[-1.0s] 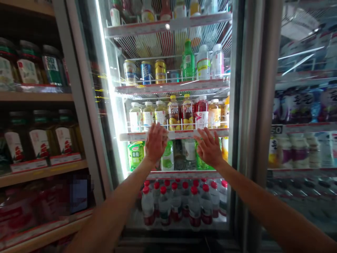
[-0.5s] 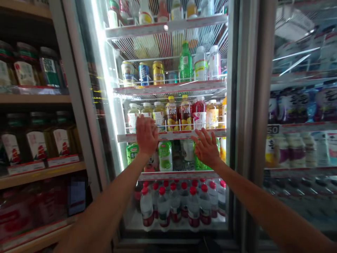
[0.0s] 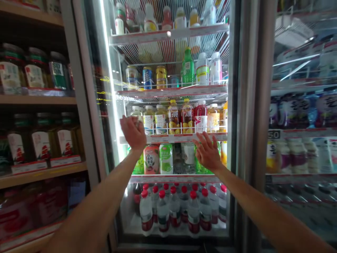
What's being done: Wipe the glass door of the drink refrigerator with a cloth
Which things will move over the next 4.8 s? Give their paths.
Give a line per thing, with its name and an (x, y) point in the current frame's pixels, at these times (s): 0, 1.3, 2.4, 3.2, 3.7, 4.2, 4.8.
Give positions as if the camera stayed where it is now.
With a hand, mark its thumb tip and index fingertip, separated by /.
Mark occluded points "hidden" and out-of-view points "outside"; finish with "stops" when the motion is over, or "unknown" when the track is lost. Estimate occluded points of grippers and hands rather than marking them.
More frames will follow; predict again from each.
small beige cloth: (135, 124) (165, 132) (163, 131) (141, 123) (127, 118) (155, 131) (142, 129)
left hand: (142, 125)/(135, 115) (167, 137)/(167, 126) (167, 135)/(165, 125) (149, 123)/(140, 114) (138, 118)/(129, 110) (161, 133)/(157, 122) (151, 130)/(145, 120)

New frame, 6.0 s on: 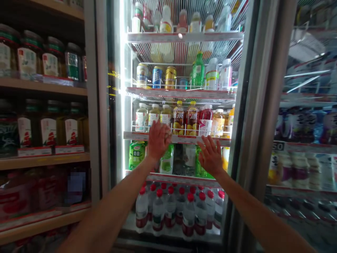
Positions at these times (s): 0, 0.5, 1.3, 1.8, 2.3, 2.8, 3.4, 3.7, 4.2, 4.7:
small beige cloth: (164, 134) (174, 133) (179, 134) (186, 137) (177, 138) (188, 133) (186, 140) (215, 131) (219, 121) (223, 114)
left hand: (170, 138)/(168, 126) (179, 138)/(178, 125) (167, 141)/(162, 125) stops
right hand: (200, 152)/(197, 143) (201, 152)/(198, 141) (181, 140)/(179, 131) (187, 142)/(184, 133) (179, 143)/(174, 134) (187, 140)/(184, 131) (187, 147)/(182, 139) (206, 140)/(208, 129) (211, 127)/(215, 117) (215, 121)/(220, 110)

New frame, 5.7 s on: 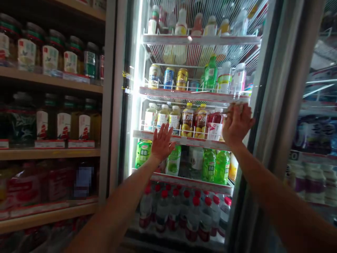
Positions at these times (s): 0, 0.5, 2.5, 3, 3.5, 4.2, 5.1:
small beige cloth: (235, 112) (215, 117) (223, 119) (222, 108) (227, 100) (189, 130) (212, 131)
right hand: (223, 118)/(229, 107) (210, 122)/(210, 111) (221, 124)/(222, 112) (213, 115)/(214, 103) (216, 109)/(219, 96) (192, 134)/(185, 125) (212, 140)/(207, 130)

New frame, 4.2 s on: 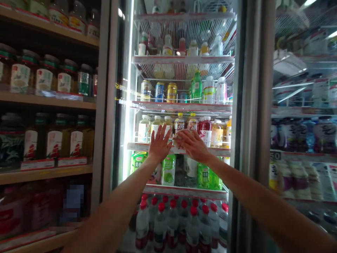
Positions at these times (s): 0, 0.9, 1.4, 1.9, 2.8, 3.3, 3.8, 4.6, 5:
small beige cloth: (181, 139) (202, 138) (198, 137) (200, 131) (209, 127) (183, 118) (178, 121) (213, 118) (212, 126)
right hand: (184, 143)/(177, 134) (203, 147)/(197, 138) (198, 144)/(194, 135) (198, 140)/(193, 130) (204, 134)/(204, 122) (182, 126)/(177, 116) (178, 128)/(173, 120) (203, 126)/(203, 115) (207, 134)/(204, 124)

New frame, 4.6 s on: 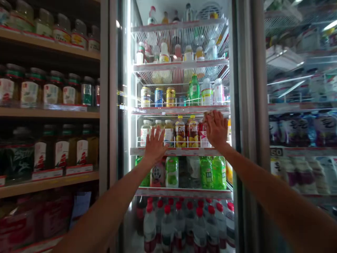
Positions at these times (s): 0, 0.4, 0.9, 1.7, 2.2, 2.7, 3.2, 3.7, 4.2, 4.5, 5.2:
small beige cloth: (211, 120) (211, 128) (219, 127) (197, 138) (202, 136) (203, 141) (199, 150) (199, 150) (192, 154) (211, 139) (194, 153)
right hand: (203, 128)/(202, 118) (206, 135)/(203, 126) (210, 134)/(209, 124) (195, 145)/(192, 136) (200, 143)/(198, 134) (202, 147)/(198, 138) (200, 155)/(195, 147) (201, 156)/(196, 148) (194, 157)/(189, 149) (205, 148)/(205, 136) (194, 158)/(190, 149)

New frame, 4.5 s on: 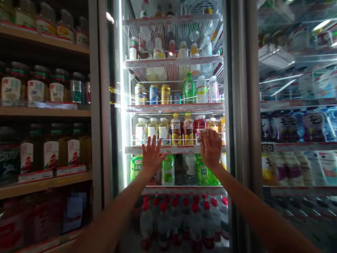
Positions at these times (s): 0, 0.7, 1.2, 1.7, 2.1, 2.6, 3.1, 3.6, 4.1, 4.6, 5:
small beige cloth: (206, 137) (189, 151) (190, 151) (187, 153) (194, 149) (189, 155) (199, 151) (203, 149) (192, 154) (182, 154) (183, 144)
right hand: (200, 145)/(200, 134) (189, 156)/(186, 147) (190, 157)/(186, 147) (187, 158)/(183, 150) (193, 154)/(190, 144) (189, 156)/(186, 146) (194, 154)/(195, 144) (200, 155)/(200, 144) (192, 158)/(188, 149) (184, 159)/(178, 150) (183, 152)/(178, 143)

